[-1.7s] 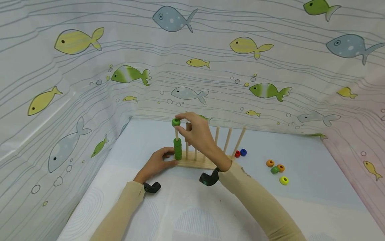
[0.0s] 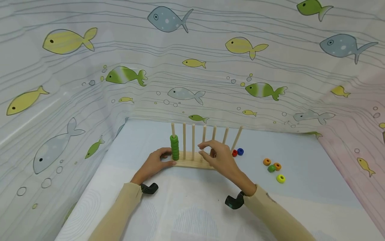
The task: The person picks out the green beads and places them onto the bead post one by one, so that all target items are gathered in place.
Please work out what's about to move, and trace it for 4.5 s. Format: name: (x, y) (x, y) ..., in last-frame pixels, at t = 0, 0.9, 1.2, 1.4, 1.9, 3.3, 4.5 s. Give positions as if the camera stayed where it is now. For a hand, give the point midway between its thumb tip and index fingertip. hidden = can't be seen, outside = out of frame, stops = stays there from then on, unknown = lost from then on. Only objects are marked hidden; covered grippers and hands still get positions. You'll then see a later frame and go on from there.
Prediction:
right hand: (196, 151) (224, 164) (235, 166) (244, 168) (261, 171) (270, 173) (270, 176)

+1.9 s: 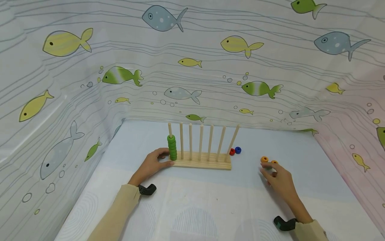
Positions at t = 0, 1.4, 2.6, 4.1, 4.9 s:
green wooden bead: hidden (270, 169) (271, 172) (251, 167) (238, 167)
right hand: (259, 169) (267, 170) (267, 174) (247, 169) (234, 170)

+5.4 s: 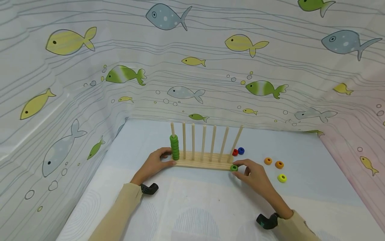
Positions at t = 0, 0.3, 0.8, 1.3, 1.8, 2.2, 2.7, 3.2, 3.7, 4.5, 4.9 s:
green wooden bead: (234, 168) (230, 168) (224, 167) (218, 167) (212, 166) (210, 164) (207, 162) (201, 158) (195, 153) (185, 144) (180, 136)
right hand: (230, 171) (226, 170) (221, 170) (214, 169) (208, 169) (206, 167) (202, 164) (196, 160) (190, 156) (181, 146) (176, 137)

